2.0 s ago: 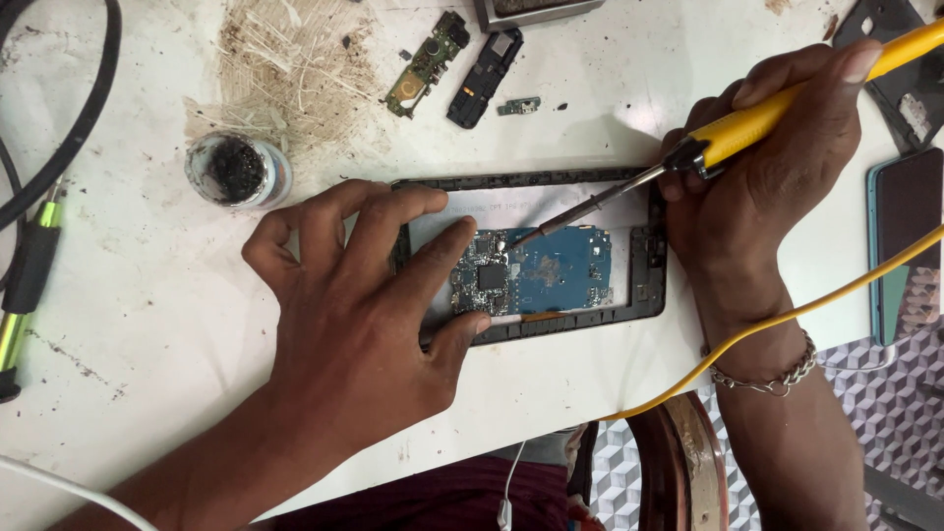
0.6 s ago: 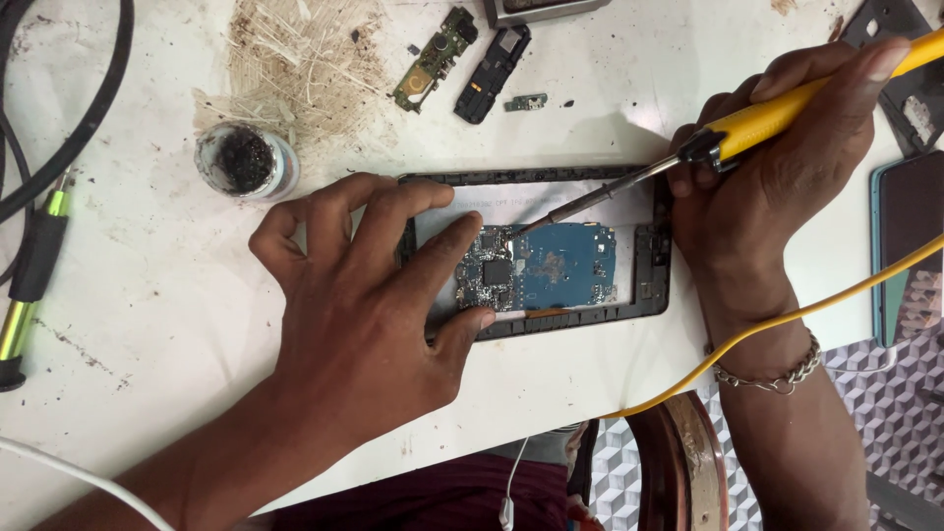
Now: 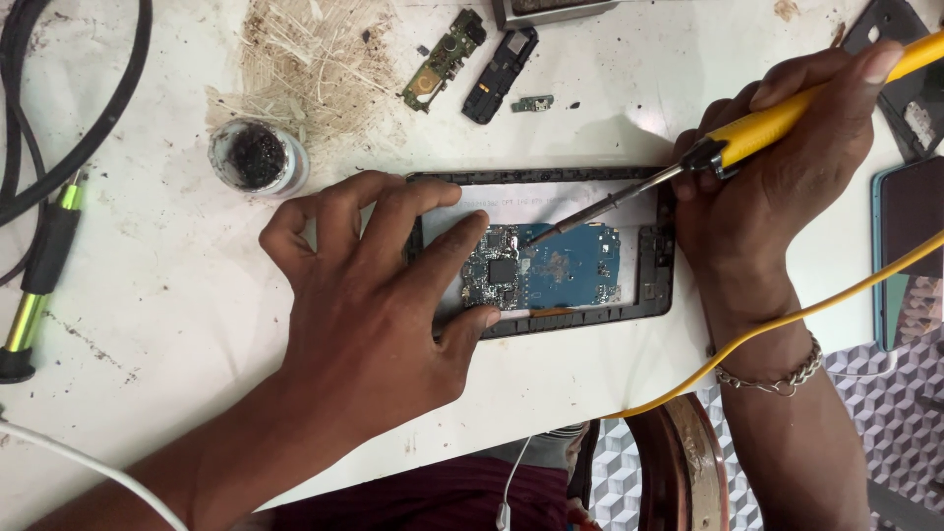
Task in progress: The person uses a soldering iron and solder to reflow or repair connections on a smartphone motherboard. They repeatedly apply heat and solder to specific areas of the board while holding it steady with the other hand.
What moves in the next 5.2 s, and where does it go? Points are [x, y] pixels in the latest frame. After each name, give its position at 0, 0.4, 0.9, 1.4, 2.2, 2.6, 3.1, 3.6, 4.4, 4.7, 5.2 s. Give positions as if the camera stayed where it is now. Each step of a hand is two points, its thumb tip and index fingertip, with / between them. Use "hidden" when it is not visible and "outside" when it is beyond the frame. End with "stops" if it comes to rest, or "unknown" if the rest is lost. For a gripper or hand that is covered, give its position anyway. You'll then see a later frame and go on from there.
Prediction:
yellow soldering iron: [740, 137] [740, 133] [737, 137] [738, 136] [756, 131] [728, 161] [722, 160] [730, 159] [740, 146] stops
left hand: [489, 325]/[475, 228] [489, 325]/[475, 228] [490, 326]/[474, 231] [490, 327]/[471, 232] [493, 327]/[470, 232] [504, 333]/[470, 236] stops
right hand: [869, 118]/[758, 136] [873, 110]/[759, 131] [875, 111]/[760, 133] [873, 110]/[757, 133] [880, 91]/[767, 125] [867, 119]/[756, 147] [859, 133]/[748, 144] [870, 136]/[756, 149] [871, 133]/[770, 126] [881, 134]/[786, 128] [879, 132]/[770, 140]

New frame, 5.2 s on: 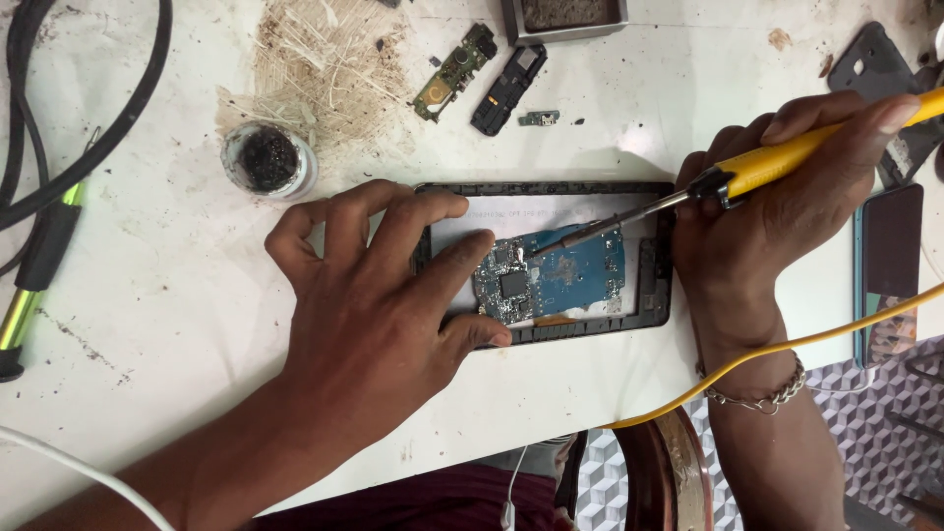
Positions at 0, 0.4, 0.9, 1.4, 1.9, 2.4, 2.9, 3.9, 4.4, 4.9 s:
yellow soldering iron: [749, 170] [742, 165] [747, 159] [752, 159] [743, 162] [736, 166] [732, 181] [713, 198] stops
left hand: [507, 348]/[478, 249] [509, 347]/[479, 251] [510, 347]/[480, 248] [511, 347]/[479, 248] [509, 343]/[479, 248] [509, 343]/[479, 251] [508, 345]/[481, 250] [474, 333]/[476, 253] stops
right hand: [879, 166]/[771, 165] [877, 149]/[764, 161] [870, 152]/[763, 157] [880, 158]/[781, 153] [863, 158]/[763, 158] [869, 151]/[760, 159] [865, 169]/[759, 160] [828, 141]/[745, 186] [820, 132]/[739, 182] [829, 127]/[742, 179]

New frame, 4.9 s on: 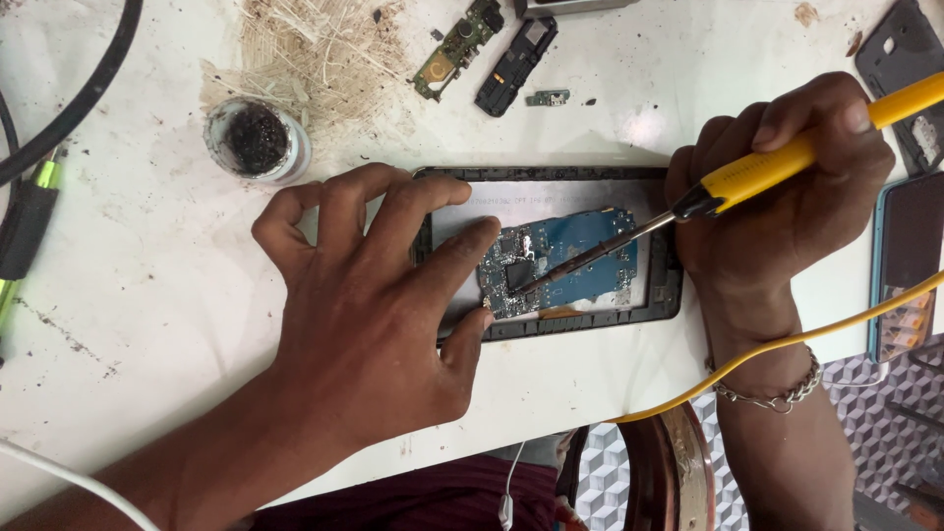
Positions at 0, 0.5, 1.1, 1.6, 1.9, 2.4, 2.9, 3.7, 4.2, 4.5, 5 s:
yellow soldering iron: [733, 181] [732, 182] [731, 178] [726, 186] [729, 184] [778, 162] [769, 159] stops
right hand: [865, 109]/[764, 165] [867, 108]/[762, 167] [852, 122]/[775, 153] [847, 113]/[773, 154] [856, 117]/[772, 161] [930, 128]/[813, 160] [920, 122]/[800, 160] [903, 127]/[793, 161] stops

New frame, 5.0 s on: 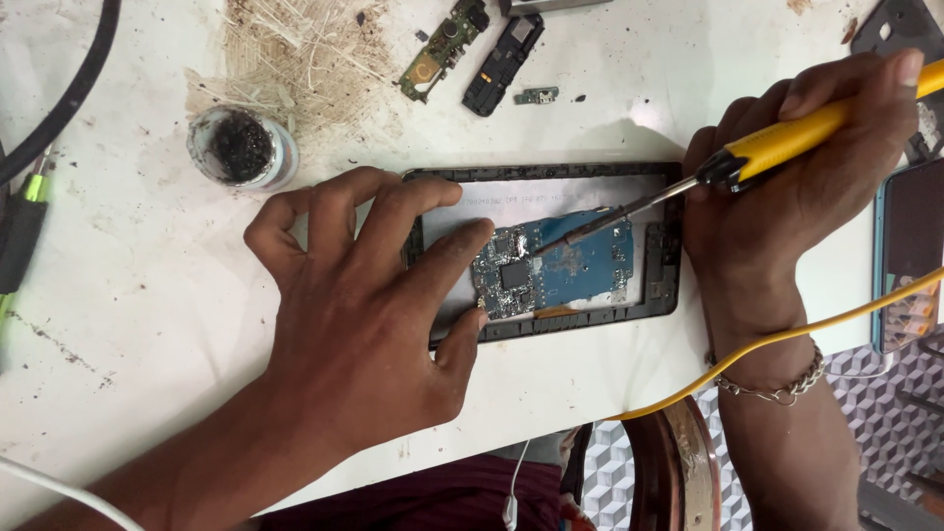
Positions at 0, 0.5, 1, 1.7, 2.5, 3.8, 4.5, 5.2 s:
right hand: [898, 114]/[786, 145] [900, 112]/[785, 148] [895, 108]/[785, 148] [903, 116]/[790, 144] [905, 110]/[792, 148] [887, 97]/[790, 142] [889, 91]/[785, 143] [881, 103]/[785, 140]

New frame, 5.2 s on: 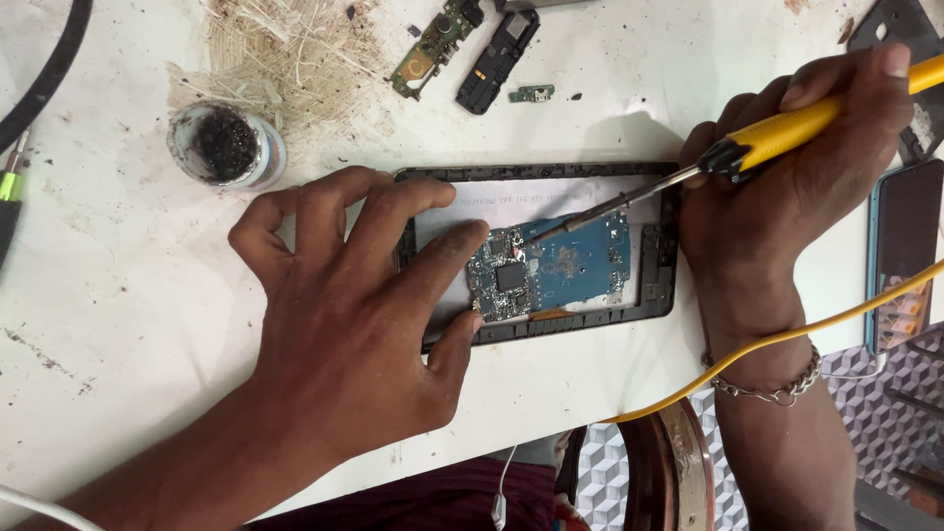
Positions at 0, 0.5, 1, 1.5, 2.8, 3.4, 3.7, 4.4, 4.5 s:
yellow soldering iron: [760, 142] [758, 146] [750, 145] [756, 137] [742, 141] [726, 148] [723, 148] stops
right hand: [880, 103]/[782, 139] [881, 101]/[783, 143] [880, 96]/[778, 144] [883, 98]/[784, 134] [872, 106]/[765, 138] [854, 110]/[753, 143] stops

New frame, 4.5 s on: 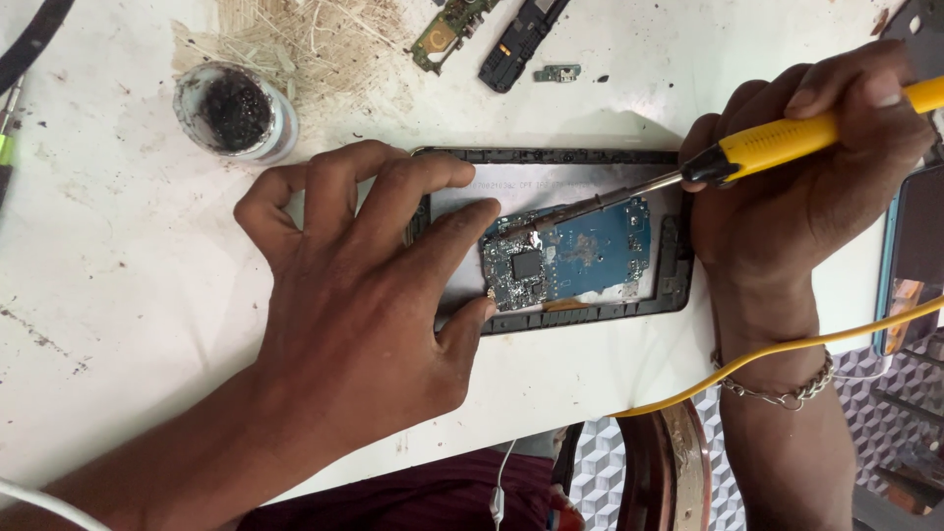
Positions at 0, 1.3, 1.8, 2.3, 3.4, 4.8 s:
yellow soldering iron: [752, 149] [753, 154] [752, 155] [753, 154] [788, 151] [787, 163]
blue phone motherboard: [566, 255] [565, 257] [565, 257] [565, 258] [558, 256] [583, 275]
left hand: [483, 318]/[483, 219] [479, 321]/[482, 225] [481, 318]/[482, 225] [483, 320]/[483, 221] [475, 313]/[483, 212] [489, 333]/[505, 231]
right hand: [899, 102]/[788, 141] [910, 109]/[792, 144] [899, 112]/[786, 148] [905, 104]/[791, 145] [935, 114]/[819, 152] [930, 107]/[835, 145]

